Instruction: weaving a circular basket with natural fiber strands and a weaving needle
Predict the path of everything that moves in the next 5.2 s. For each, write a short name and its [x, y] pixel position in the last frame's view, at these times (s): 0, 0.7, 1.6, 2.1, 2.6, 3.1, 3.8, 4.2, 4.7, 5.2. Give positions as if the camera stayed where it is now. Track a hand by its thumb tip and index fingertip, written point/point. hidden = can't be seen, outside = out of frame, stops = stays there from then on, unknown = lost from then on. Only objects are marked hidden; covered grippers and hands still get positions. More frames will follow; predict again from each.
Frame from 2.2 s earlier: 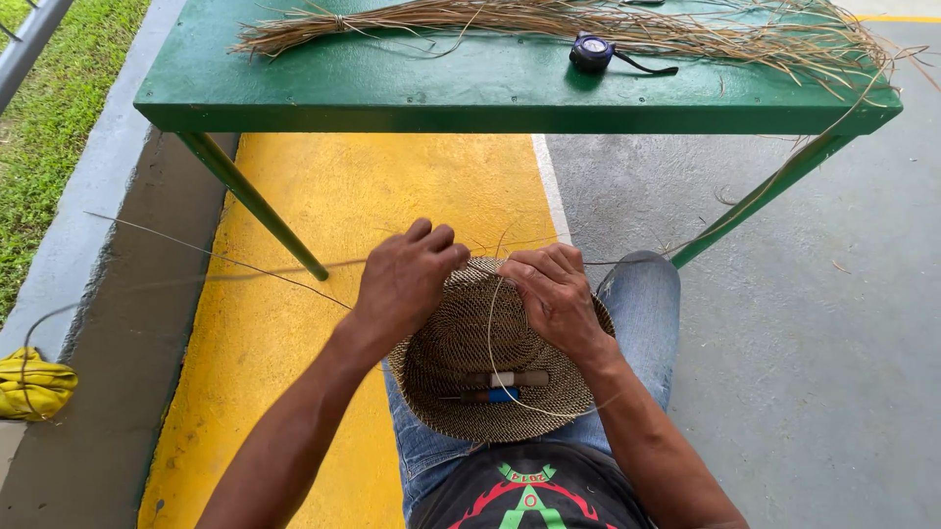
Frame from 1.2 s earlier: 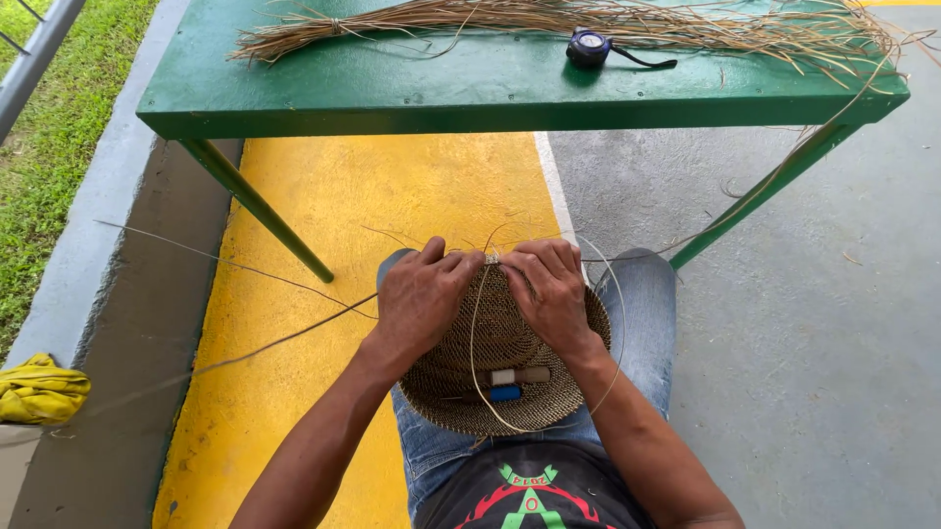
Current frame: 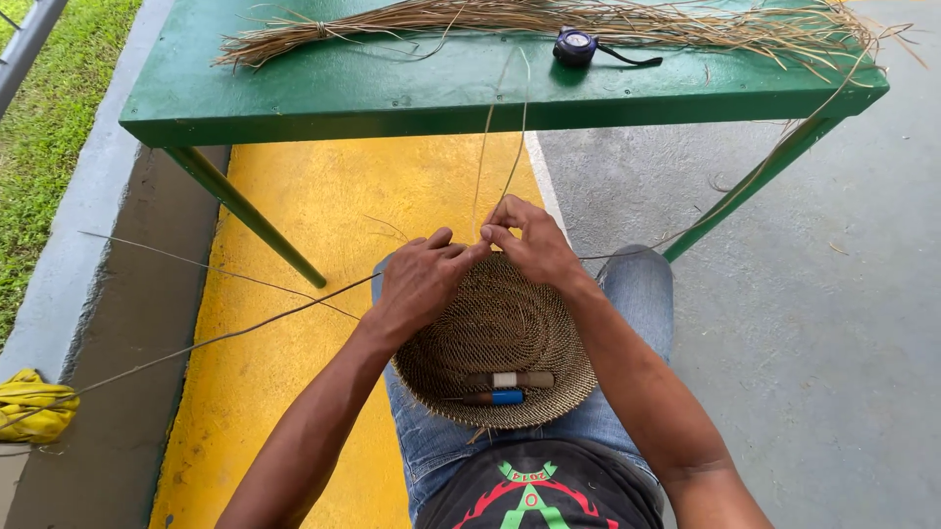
pale weaving fiber strand: [522, 59] [463, 76] [450, 73] [463, 109] [454, 170] [562, 172] [520, 109] [470, 128] [455, 141] [459, 271]
long dark fiber strand: [235, 334] [234, 347] [233, 355] [230, 355] [230, 360] [229, 377] [237, 367] [242, 364] [241, 357] [244, 352]
left hand: [464, 265]/[486, 247] [460, 271]/[471, 254] [453, 265]/[462, 250] [458, 265]/[463, 251] [455, 271]/[459, 253] [471, 288]/[478, 262] [465, 281]/[464, 272] [463, 282]/[473, 259] [468, 276]/[470, 252] [464, 264]/[468, 249]
right hand: [485, 229]/[493, 228] [480, 267]/[486, 254] [454, 300]/[463, 305] [461, 267]/[466, 262] [456, 342]/[468, 337] [497, 277]/[498, 263] [484, 269]/[486, 264] [481, 255]/[486, 246] [473, 283]/[467, 275] [504, 355]/[491, 352]

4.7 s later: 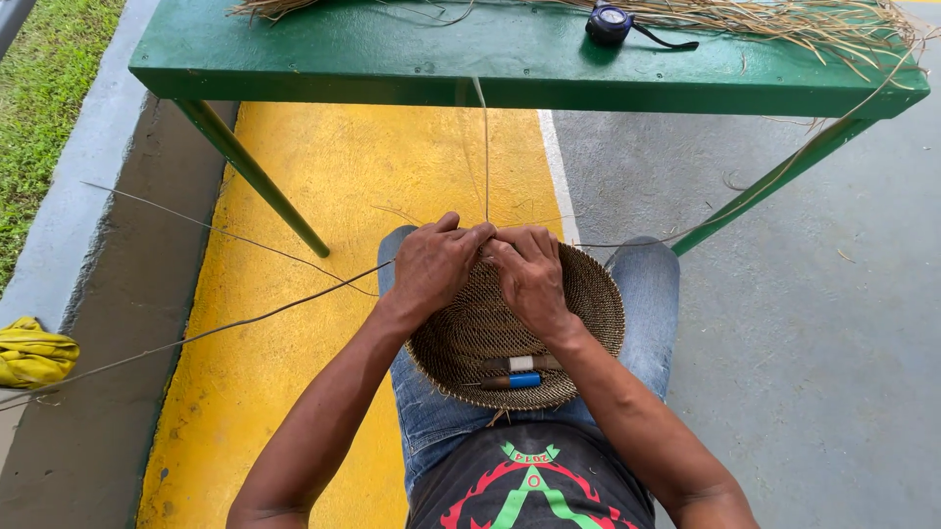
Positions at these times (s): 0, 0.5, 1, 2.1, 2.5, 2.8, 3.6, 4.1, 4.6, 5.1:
round woven basket: [515, 325] [509, 317] [512, 322] [518, 334] [519, 334] [520, 333] [516, 329] [509, 315] [497, 311] [497, 311]
pale weaving fiber strand: [482, 110] [481, 246] hidden [612, 381] [627, 384] [628, 398] [621, 339] [490, 265] [499, 348] [429, 296]
long dark fiber strand: [250, 319] [250, 315] [258, 327] [254, 346] [255, 342] [255, 343] [261, 331] [267, 294] [257, 287] [257, 287]
left hand: [484, 253]/[487, 228] [480, 240]/[484, 226] [468, 245]/[476, 225] [489, 260]/[502, 211] [491, 264]/[506, 212] [491, 265]/[507, 212] [481, 257]/[494, 212] [476, 237]/[479, 221] [499, 279]/[482, 290] [481, 273]/[482, 285]
right hand: [490, 260]/[485, 252] [522, 334]/[510, 331] unknown

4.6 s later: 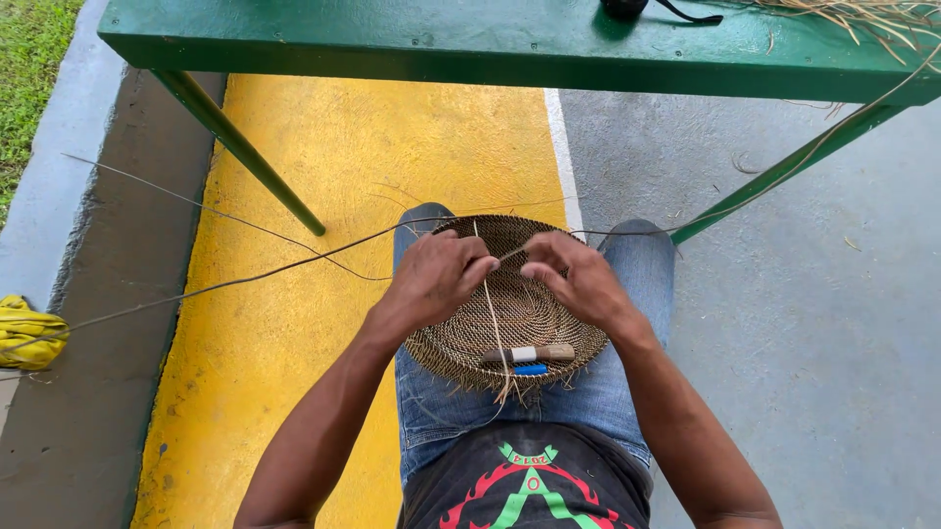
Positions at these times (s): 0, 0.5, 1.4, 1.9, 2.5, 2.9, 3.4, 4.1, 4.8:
wooden-handled knife: [529, 354] [509, 362] [545, 253] [539, 279] [529, 279] [532, 281] [544, 273] [530, 271] [527, 318]
pale weaving fiber strand: [497, 338] [415, 283] [391, 308] [394, 320] [411, 338] [415, 345] [450, 366] [487, 440] [463, 260]
left hand: [500, 267]/[481, 277] [481, 260]/[481, 272] [494, 271]/[496, 282] [497, 277]/[503, 285] [513, 300]/[520, 308] [507, 300]/[512, 314] [499, 290]/[496, 299] [487, 282]/[476, 288] [496, 300]/[493, 305]
right hand: [523, 275]/[526, 258] [518, 368]/[516, 355] [548, 259]/[527, 255] [542, 268]/[529, 261] [540, 290]/[537, 269] [542, 286]/[540, 265] [548, 265]/[540, 242] [532, 275]/[522, 261] [522, 292]/[511, 284]

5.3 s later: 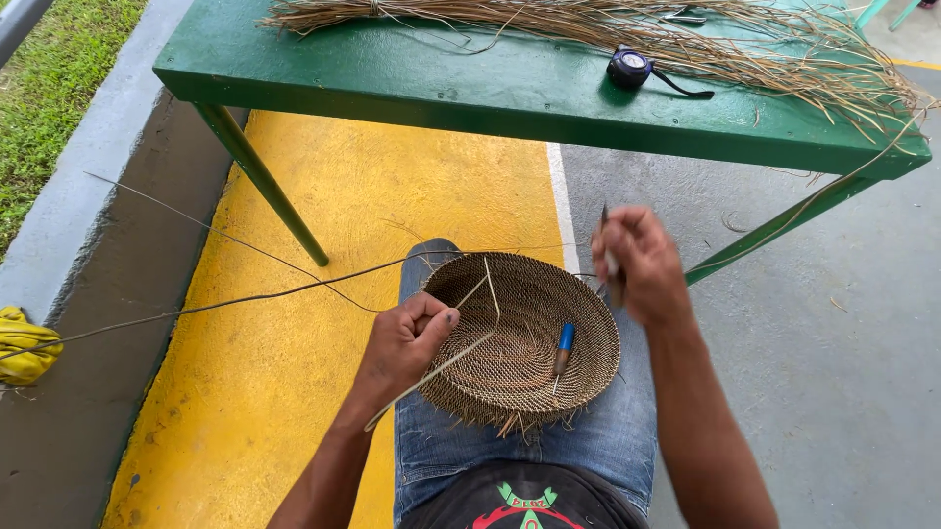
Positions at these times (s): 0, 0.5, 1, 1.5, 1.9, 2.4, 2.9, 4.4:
round woven basket: [513, 339] [513, 339] [509, 341] [511, 355] [517, 362] [520, 364] [522, 362] [513, 352]
wooden-handled knife: [610, 257] [528, 84] [568, 90] stops
pale weaving fiber strand: [448, 363] [492, 307] [493, 379] [493, 379] [562, 445] [634, 465] [563, 439] [528, 383]
long dark fiber strand: [265, 295] [265, 295] [254, 297] [247, 357] [252, 340] [255, 360] [245, 384] [249, 325]
left hand: [462, 320]/[461, 336] [498, 322]/[499, 328] [462, 265]/[455, 248] [464, 282]/[463, 268] [478, 278]/[466, 273] [480, 286]/[463, 279] [479, 309]/[459, 309] [478, 270]/[481, 260]
right hand: [600, 232]/[591, 229] [526, 97]/[521, 78] [523, 216]/[520, 197] [521, 274]/[524, 252] [518, 279]/[510, 270] [514, 283]/[517, 274] [509, 281]/[521, 277] [509, 269]/[510, 264]

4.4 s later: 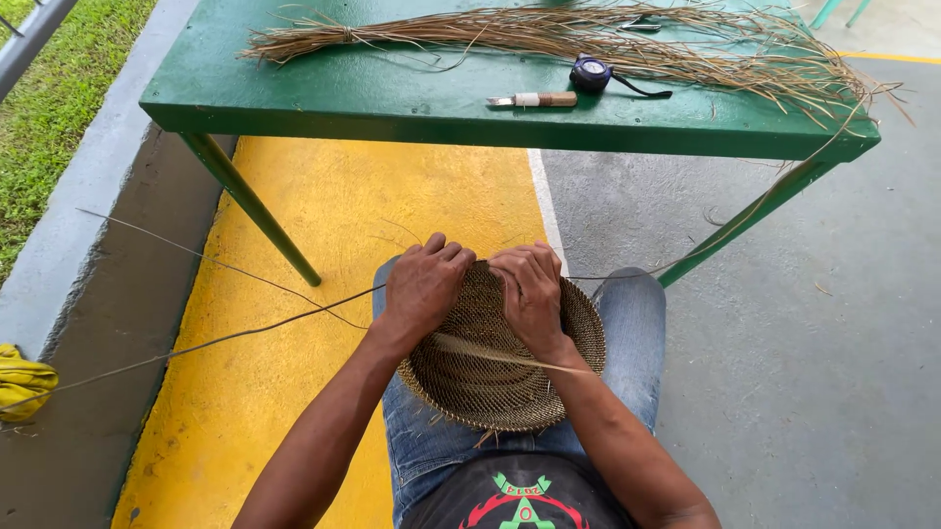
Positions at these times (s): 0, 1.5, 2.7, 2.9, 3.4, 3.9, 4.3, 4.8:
pale weaving fiber strand: [493, 354] [583, 392] [610, 363] [648, 330] [582, 404] [538, 199] [575, 106] [455, 116]
long dark fiber strand: [243, 334] [245, 366] [246, 378] [245, 381] [248, 378] [247, 370] [243, 365] [246, 350]
right hand: [492, 268]/[493, 263] [547, 219]/[544, 214] [491, 255]/[487, 256] [486, 258]/[485, 260] [493, 260]/[488, 257] [492, 275]/[497, 263] [489, 263]/[488, 261] [492, 247]/[498, 240]

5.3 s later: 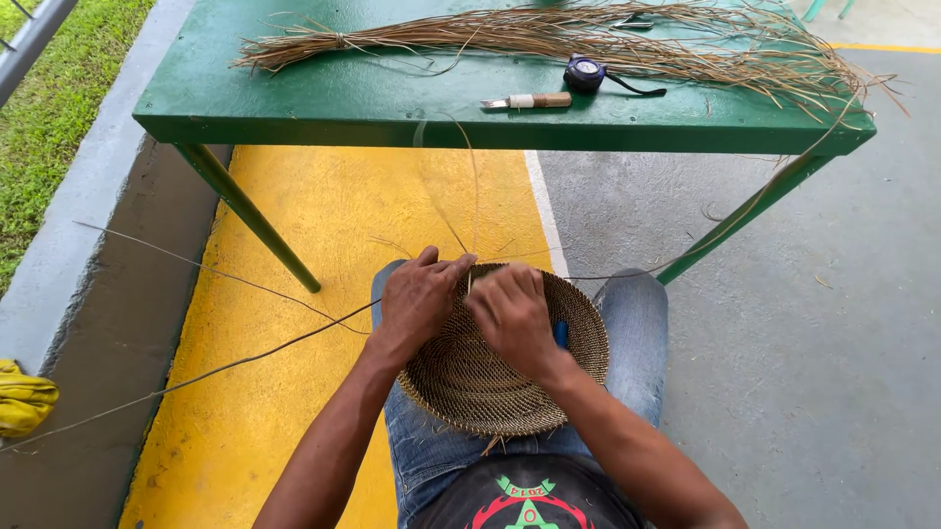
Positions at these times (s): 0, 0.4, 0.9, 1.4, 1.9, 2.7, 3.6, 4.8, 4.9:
pale weaving fiber strand: [456, 125] [444, 127] [454, 167] [495, 393] [526, 278] [482, 216] [462, 218] [426, 168] [457, 252]
left hand: [453, 282]/[469, 257] [458, 287]/[470, 259] [450, 284]/[465, 260] [458, 286]/[471, 272] [467, 280]/[468, 260] [459, 280]/[459, 268] [464, 280]/[456, 277] [456, 281]/[466, 261] [454, 280]/[464, 260]
right hand: [469, 302]/[477, 294] [463, 312]/[463, 299] [485, 332]/[470, 328] [528, 264]/[514, 249] [481, 245]/[478, 242] [490, 259]/[493, 232] [474, 309]/[468, 300] [488, 301]/[478, 296] [537, 339]/[522, 339]

